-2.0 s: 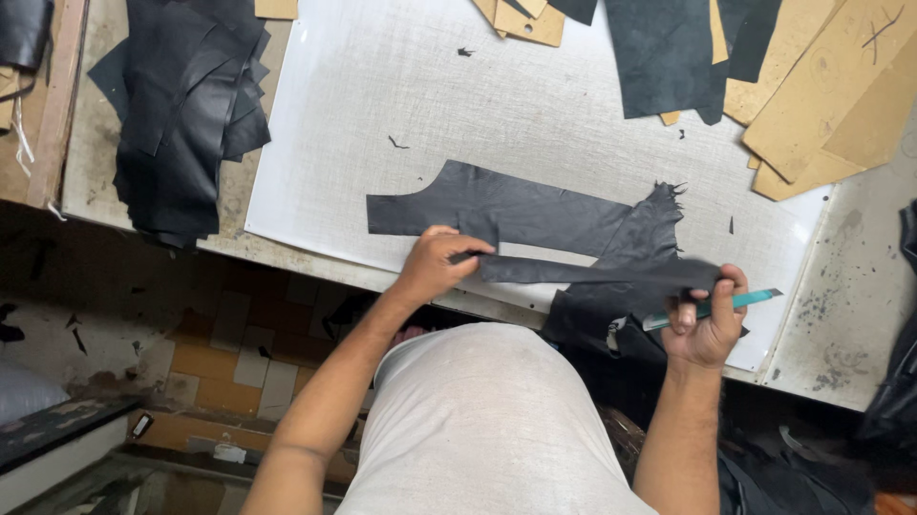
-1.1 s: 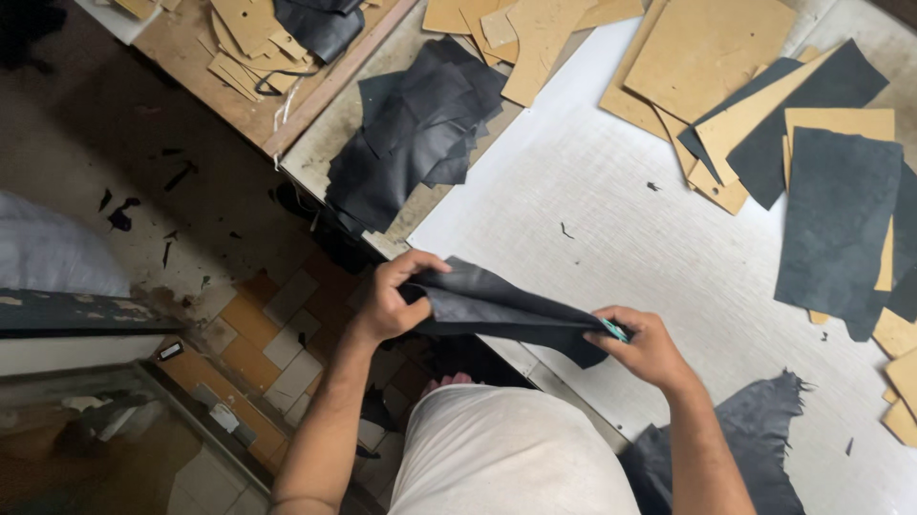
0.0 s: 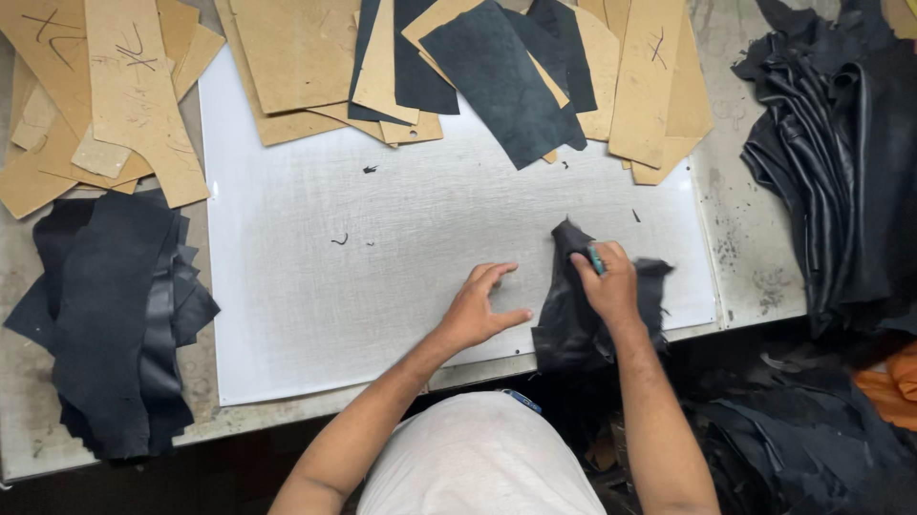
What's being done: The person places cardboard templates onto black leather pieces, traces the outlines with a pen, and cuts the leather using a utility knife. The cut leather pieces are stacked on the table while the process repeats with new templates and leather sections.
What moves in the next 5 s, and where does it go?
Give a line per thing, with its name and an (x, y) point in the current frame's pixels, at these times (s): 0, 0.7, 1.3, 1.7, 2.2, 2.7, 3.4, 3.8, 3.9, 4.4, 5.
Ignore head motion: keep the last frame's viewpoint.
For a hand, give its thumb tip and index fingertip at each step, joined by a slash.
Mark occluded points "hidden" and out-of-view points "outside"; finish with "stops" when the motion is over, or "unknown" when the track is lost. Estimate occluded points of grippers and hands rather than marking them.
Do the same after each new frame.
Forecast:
teal utility knife: (596, 262) (524, 262) (485, 263) (477, 353) (479, 264) (526, 200) (547, 258) (552, 253) (554, 250) (580, 264) (585, 261)
ragged black leather scrap with a hole: (595, 308) (391, 214) (400, 220) (398, 288) (397, 304) (427, 205) (462, 257) (465, 258) (466, 257) (475, 265) (465, 260)
left hand: (523, 311)/(512, 269) (356, 289)/(338, 286) (362, 280)/(344, 276) (329, 294)/(309, 286) (362, 333)/(347, 331) (358, 227)/(349, 214) (405, 289)/(387, 269) (407, 288)/(388, 271) (406, 286)/(387, 270) (433, 293)/(411, 259) (549, 284)/(533, 237)
right hand: (570, 256)/(584, 248) (497, 265)/(497, 248) (467, 272)/(471, 245) (464, 359)/(447, 345) (460, 287)/(469, 261) (490, 203)/(491, 194) (528, 262)/(531, 243) (526, 257)/(528, 237) (528, 256)/(528, 236) (549, 265)/(544, 254) (555, 260)/(548, 253)

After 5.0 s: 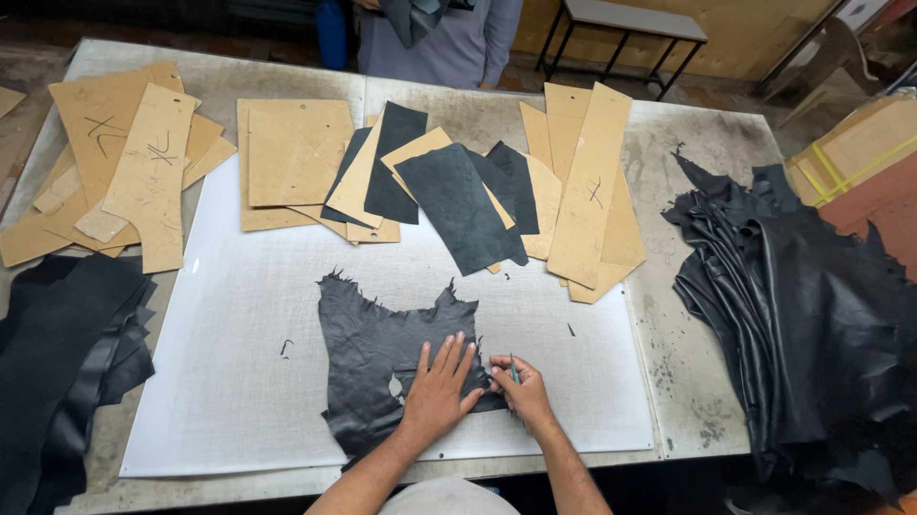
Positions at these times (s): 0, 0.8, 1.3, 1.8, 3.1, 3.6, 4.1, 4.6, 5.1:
teal utility knife: (514, 372) (509, 375) (494, 387) (504, 386) (658, 345) stops
left hand: (481, 393)/(470, 344) (440, 354)/(434, 311) (443, 360)/(435, 313) (447, 376)/(435, 313) (447, 365)/(435, 327) (281, 408)/(285, 397) (366, 384)/(366, 354) (365, 397)/(369, 367) (366, 399)/(369, 368)
right hand: (494, 370)/(490, 362) (491, 371)/(488, 365) (472, 391)/(487, 398) (491, 383)/(495, 377) (527, 88)/(465, 86) (510, 343)/(511, 336) (506, 345)/(507, 340) (502, 349)/(501, 344) (502, 352)/(501, 346)

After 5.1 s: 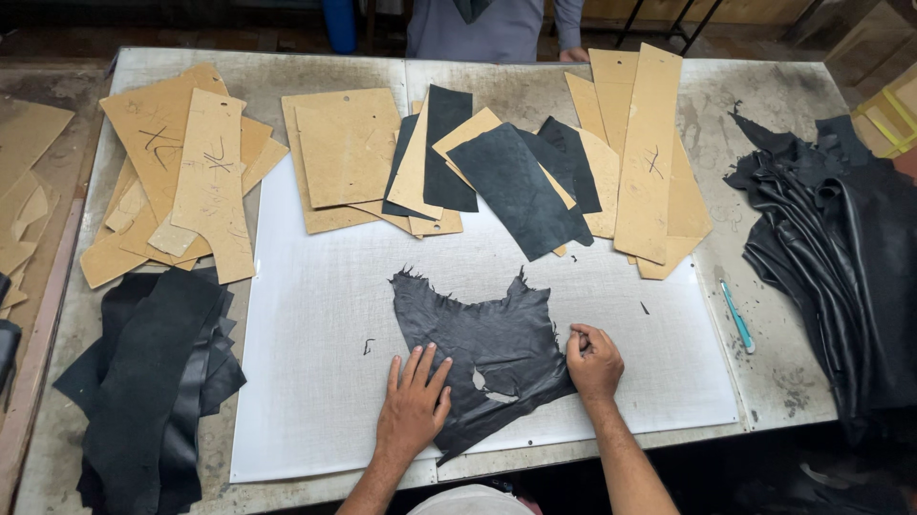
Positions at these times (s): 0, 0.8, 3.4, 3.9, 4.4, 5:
left hand: (448, 392)/(447, 362) (483, 381)/(461, 333) unknown
right hand: (577, 336)/(574, 330) (523, 339)/(523, 334) outside outside outside outside

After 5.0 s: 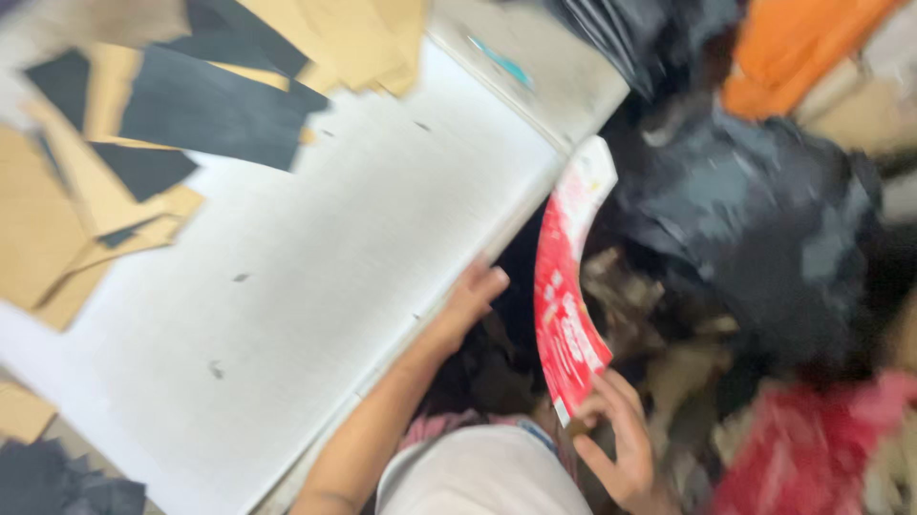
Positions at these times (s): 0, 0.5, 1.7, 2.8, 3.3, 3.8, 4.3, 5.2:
curved red and white card template: (565, 279) (365, 206) outside stops
left hand: (499, 277)/(479, 258) (390, 237)/(421, 232) (305, 123)/(254, 86) (303, 139)/(242, 119) (300, 139)/(238, 117) (278, 143)/(239, 118) (283, 147)/(238, 124) (258, 210)/(198, 193)
right hand: (578, 434)/(593, 378) (444, 309)/(447, 254) (417, 195)/(410, 166) unknown

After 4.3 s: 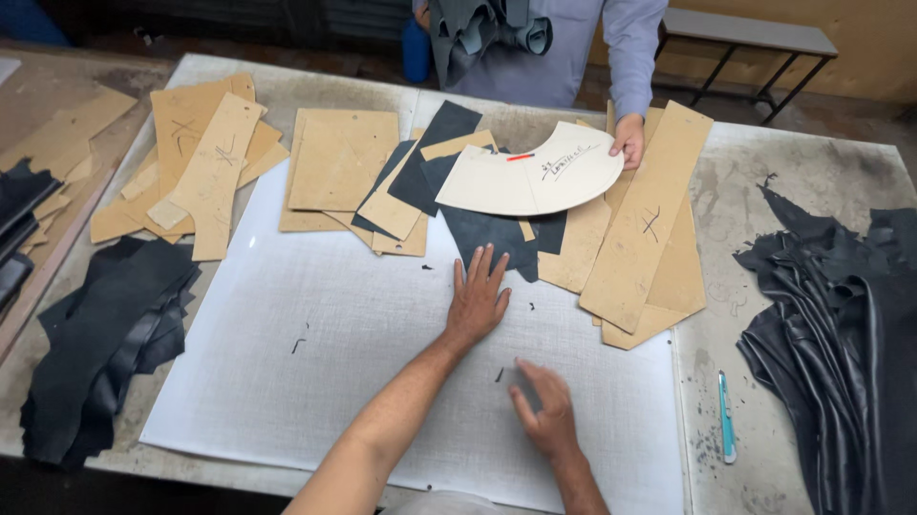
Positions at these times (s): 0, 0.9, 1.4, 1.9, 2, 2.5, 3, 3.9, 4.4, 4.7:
long ragged black leather offcut: hidden hidden hidden outside outside outside outside (426, 485) (423, 390) (430, 386)
left hand: (510, 294)/(504, 257) (452, 312)/(438, 266) (456, 336)/(454, 289) (374, 333)/(355, 289) (358, 340)/(343, 304) (361, 450)/(372, 437) (349, 458)/(369, 421) (394, 456)/(407, 423) (365, 398)/(355, 367) (391, 385)/(381, 379)
right hand: (514, 394)/(527, 359) (516, 415)/(553, 386) (504, 452)/(544, 426) (456, 510)/(482, 482) outside outside outside (482, 501)/(506, 460) (514, 511)/(517, 491) (481, 481)/(486, 453)

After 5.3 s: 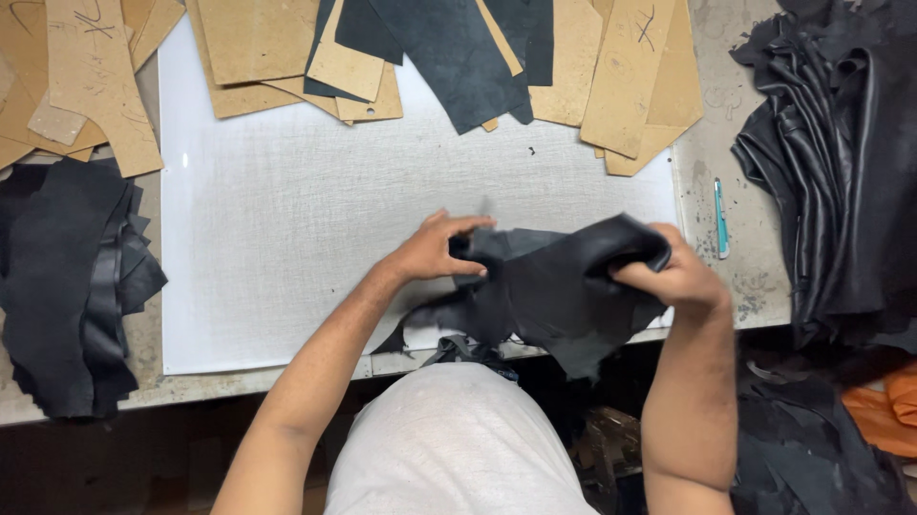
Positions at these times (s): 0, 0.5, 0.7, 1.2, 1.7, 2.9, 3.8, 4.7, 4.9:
long ragged black leather offcut: (552, 293) (490, 231) (505, 222) (466, 220) (430, 39) (438, 197) (389, 284) (410, 221) (411, 223)
left hand: (479, 272)/(481, 227) (424, 240)/(416, 244) (453, 244)/(452, 254) (276, 193)/(285, 186) (200, 140)/(207, 137) (268, 256)/(237, 248) (178, 255)/(187, 257) (286, 283)/(260, 274) (280, 285)/(252, 280)
right hand: (613, 267)/(597, 249) (517, 262)/(512, 253) (494, 271)/(505, 258) (674, 221)/(643, 189) (683, 151)/(671, 108) (600, 298)/(597, 281) (585, 229)/(576, 229) (589, 251)/(593, 241) (531, 242)/(549, 227)

